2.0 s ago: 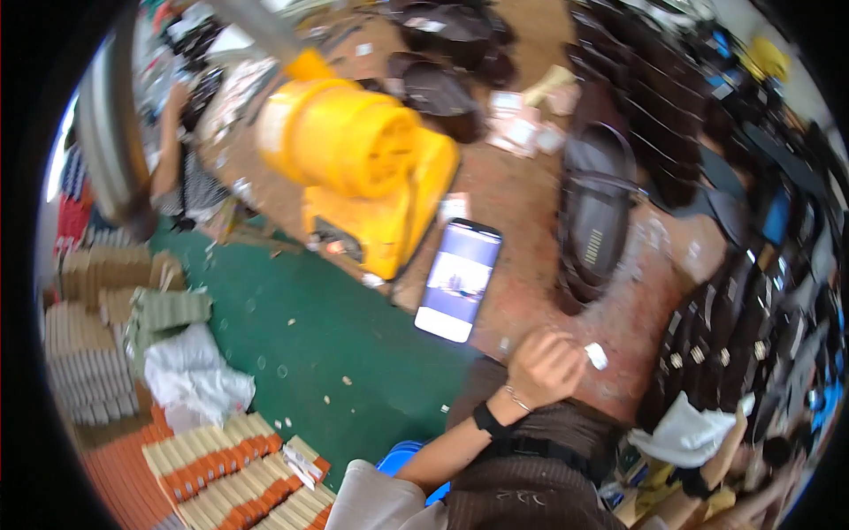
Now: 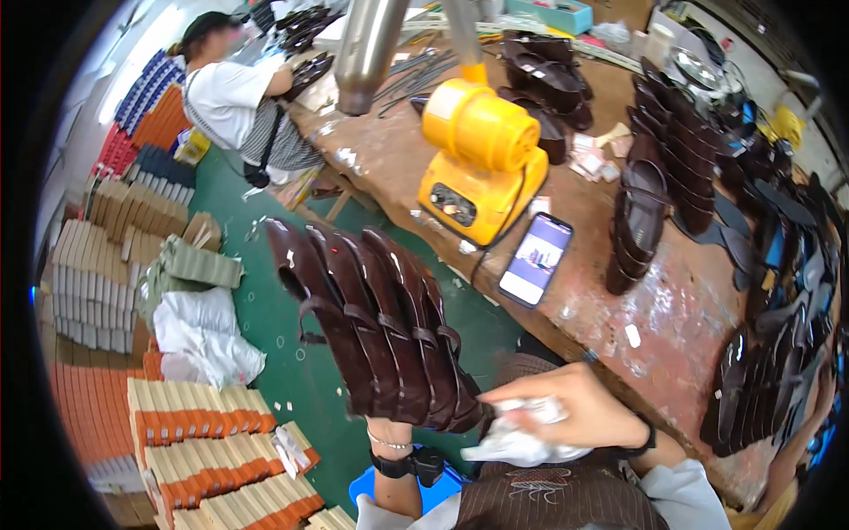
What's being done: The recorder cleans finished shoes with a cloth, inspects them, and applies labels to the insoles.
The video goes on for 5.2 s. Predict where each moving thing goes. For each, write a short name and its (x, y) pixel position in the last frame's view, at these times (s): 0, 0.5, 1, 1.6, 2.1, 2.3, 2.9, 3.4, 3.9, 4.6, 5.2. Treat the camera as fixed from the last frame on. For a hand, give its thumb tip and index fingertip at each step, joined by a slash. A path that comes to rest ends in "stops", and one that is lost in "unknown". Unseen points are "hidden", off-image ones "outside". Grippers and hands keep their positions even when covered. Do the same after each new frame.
white cloth: (520, 435) (660, 362) (669, 348) (671, 348) (671, 344) (672, 345) (650, 332) (517, 385) (518, 406) (498, 375) (620, 361)
stack of five brown shoes: (375, 329) (401, 247) (394, 200) (359, 189) (335, 188) (326, 192) (331, 285) (426, 309) (420, 342) (399, 309) (356, 215)
left hand: (396, 387)/(385, 363) (364, 275)/(392, 255) (355, 218)/(387, 195) (331, 226)/(358, 194) (313, 232)/(339, 197) (306, 229)/(333, 194) (351, 319)/(364, 296) (427, 387)/(429, 361) (377, 382)/(399, 365) (363, 402)/(391, 377) (297, 237)/(325, 210)
right hand: (509, 419)/(492, 388) (695, 316)/(687, 319) (708, 303)/(700, 305) (710, 305)/(703, 305) (709, 306)/(702, 305) (709, 307)/(701, 306) (668, 304)/(657, 296) (486, 387)/(497, 316) (475, 383)/(459, 384) (454, 325)/(456, 336) (640, 303)/(632, 311)

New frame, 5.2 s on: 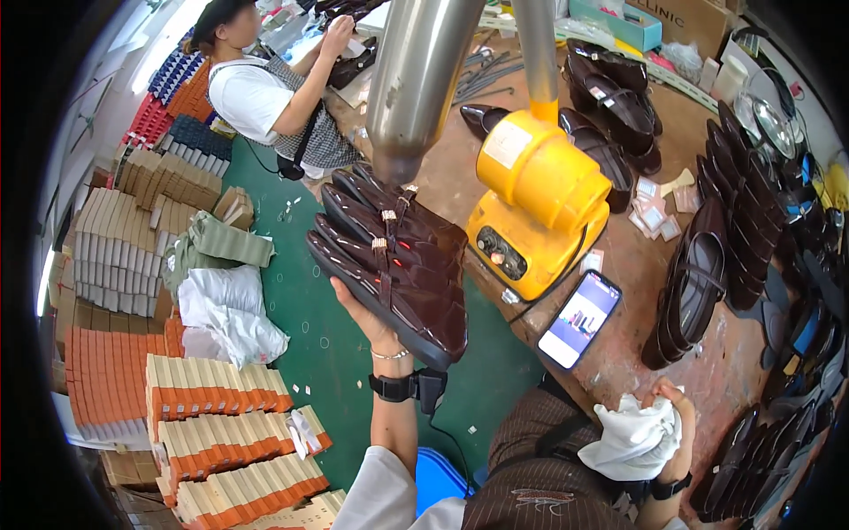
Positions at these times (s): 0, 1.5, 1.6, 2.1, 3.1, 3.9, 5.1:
white cloth: (633, 439) (524, 423) (492, 419) (642, 365) (698, 416) (677, 432) (639, 446)
stack of five brown shoes: (394, 265) hidden hidden hidden (623, 470) (643, 427) (700, 301)
right hand: (666, 387)/(657, 393) (553, 485)/(533, 467) (509, 468)/(488, 453) (644, 394)/(658, 381) (704, 436)/(722, 415) (659, 458)/(661, 450) (657, 470)/(670, 448)

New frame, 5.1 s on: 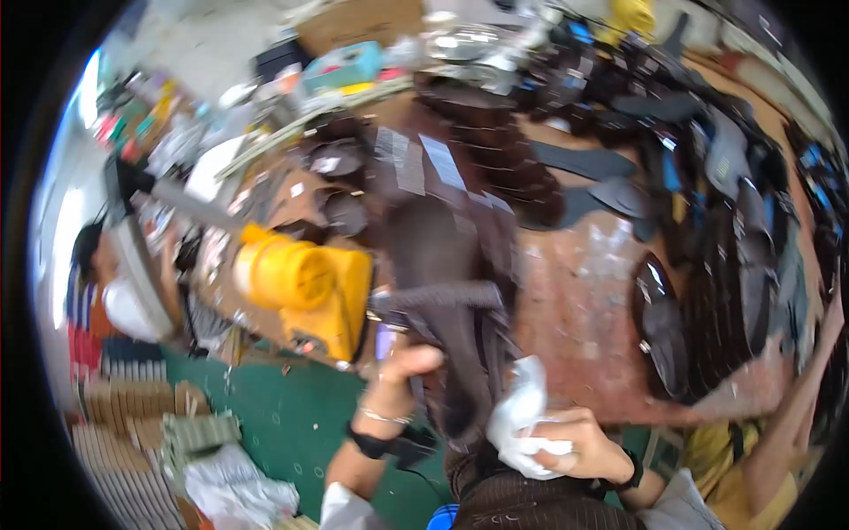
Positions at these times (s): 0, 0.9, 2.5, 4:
white cloth: (523, 421) (588, 349) stops
stack of five brown shoes: (444, 272) (325, 187) (284, 200) (284, 200)
stack of four brown shoes: (739, 278) (738, 272) (532, 334) (249, 392)
left hand: (422, 354)/(424, 317) (288, 138)/(298, 143) (433, 410)/(486, 364) (211, 421)/(212, 400)
right hand: (531, 441)/(520, 417) (739, 335)/(736, 313) (669, 432)/(654, 396) (527, 318)/(515, 311)

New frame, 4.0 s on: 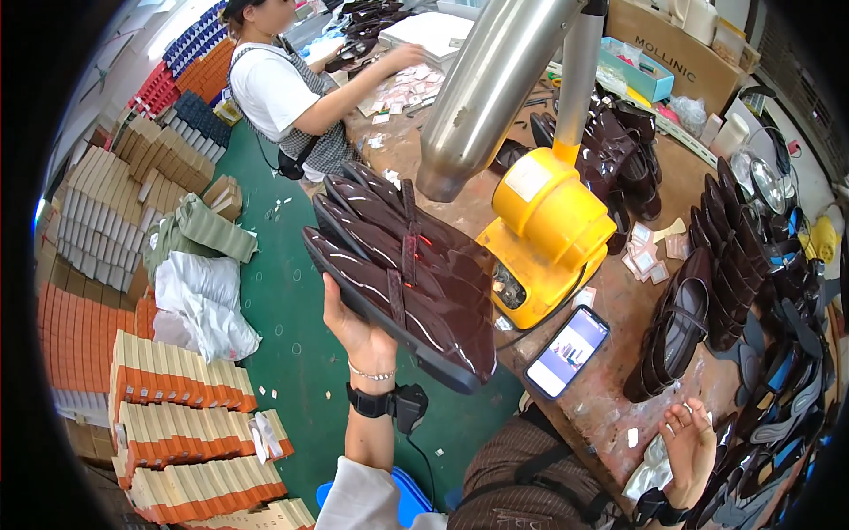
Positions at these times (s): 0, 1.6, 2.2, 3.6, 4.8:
white cloth: (653, 470) (653, 470) (653, 470) (669, 447) (666, 525)
stack of four brown shoes: (405, 278) (437, 350) (436, 286) (378, 404) (663, 412)
left hand: (323, 273)/(343, 250) (405, 378)/(427, 354) (394, 300)/(434, 282) (382, 425)/(412, 411) (621, 478)/(626, 438)
right hand: (698, 412)/(690, 401) (550, 454)/(543, 436) (663, 429)/(662, 416) (665, 461)/(686, 430) outside/(659, 517)

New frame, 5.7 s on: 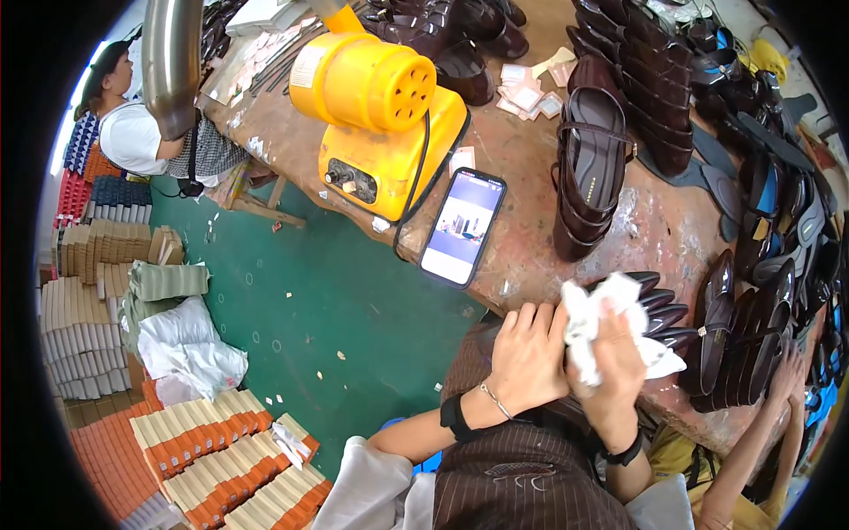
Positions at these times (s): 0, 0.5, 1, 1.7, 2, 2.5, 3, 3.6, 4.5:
white cloth: (613, 329) (694, 309) (601, 325) (636, 304) (711, 311) (704, 305) (718, 288) (615, 367) (660, 348)
stack of four brown shoes: (637, 318) (606, 317) (631, 304) (585, 335) (613, 317) (616, 315) (621, 315) (700, 192) (716, 211)
single brown strap shoe: (710, 325) (710, 325) (710, 325) (710, 325) (710, 325) (710, 325) (710, 325) (710, 325) (740, 330)
left hand: (571, 362)/(567, 295) (575, 367)/(574, 289) (578, 365)/(572, 298) (577, 365)/(572, 299) (577, 361)/(572, 290) (571, 359)/(562, 287) (569, 365)/(542, 286) (653, 258)/(631, 210) (695, 214)/(664, 174)
right hand: (587, 348)/(606, 334) (690, 316)/(693, 320) (599, 354)/(600, 319) (631, 327)/(632, 297) (714, 313)/(712, 306) (709, 305)/(709, 297) (729, 310)/(739, 291) (639, 393)/(656, 353) (704, 382)/(715, 372)

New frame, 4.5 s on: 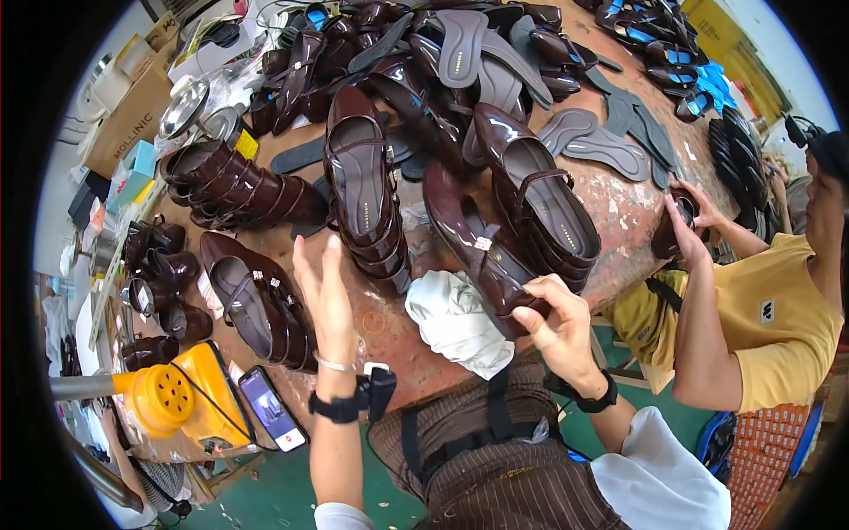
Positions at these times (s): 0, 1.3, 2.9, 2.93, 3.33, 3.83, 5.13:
stack of four brown shoes: (541, 199) (303, 488) (196, 523) (196, 523) outside outside (203, 503)
single brown strap shoe: (480, 246) (280, 468) stops
left hand: (336, 242)/(307, 237) (370, 457)/(308, 433) outside outside outside outside (209, 523)/(200, 494)
right hand: (511, 315)/(515, 293) outside/(310, 485) (401, 290)/(401, 278) (403, 289)/(403, 276) (387, 321)/(384, 312) outside (353, 375)/(352, 366)

